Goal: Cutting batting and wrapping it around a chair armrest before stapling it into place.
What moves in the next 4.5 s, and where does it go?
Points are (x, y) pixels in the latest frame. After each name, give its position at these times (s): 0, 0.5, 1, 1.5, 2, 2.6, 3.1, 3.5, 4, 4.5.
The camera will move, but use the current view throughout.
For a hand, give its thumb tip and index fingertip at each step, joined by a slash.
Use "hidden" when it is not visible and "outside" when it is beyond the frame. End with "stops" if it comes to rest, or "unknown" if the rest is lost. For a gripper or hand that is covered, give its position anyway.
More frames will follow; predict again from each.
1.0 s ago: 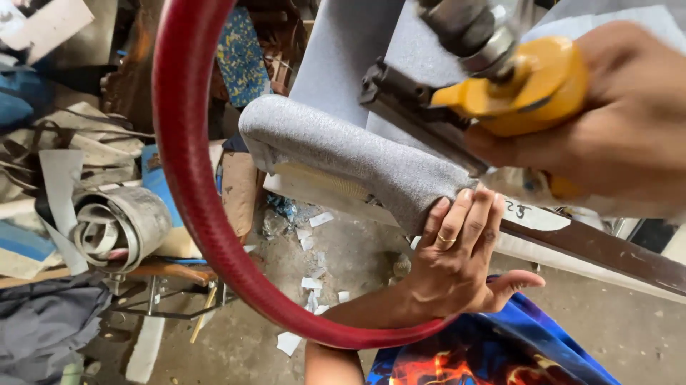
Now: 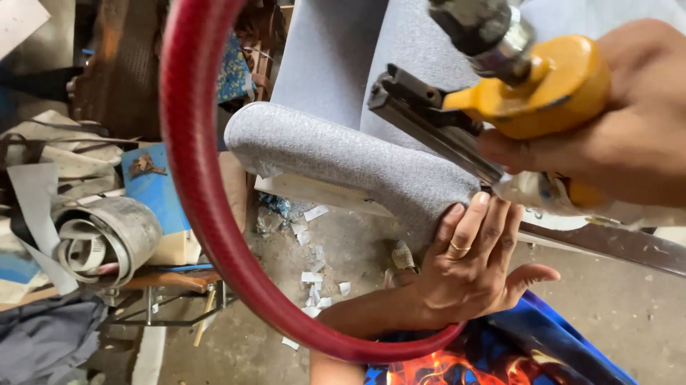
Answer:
yellow pneumatic staple gun with red hose: (525, 110) (459, 109) (664, 57) (561, 65) outside (620, 8) (604, 83) (544, 118) (514, 121) (515, 131)
left hand: (561, 279)/(516, 206) (561, 273)/(518, 207) (583, 253)/(528, 194) (589, 239)/(531, 188) (541, 212)/(528, 190) (549, 219)/(527, 196) (556, 224)/(547, 198) (550, 247)/(538, 213) (560, 256)/(547, 222) (549, 269)/(541, 235)
right hand: (489, 149)/(480, 112) (441, 153)/(497, 146) outside/(533, 19) (554, 119)/(589, 129) (664, 31)/(666, 32) (642, 55)/(628, 81) (566, 124)/(567, 121) (512, 156)/(525, 162) (485, 159)/(498, 160) (490, 169)/(508, 168)

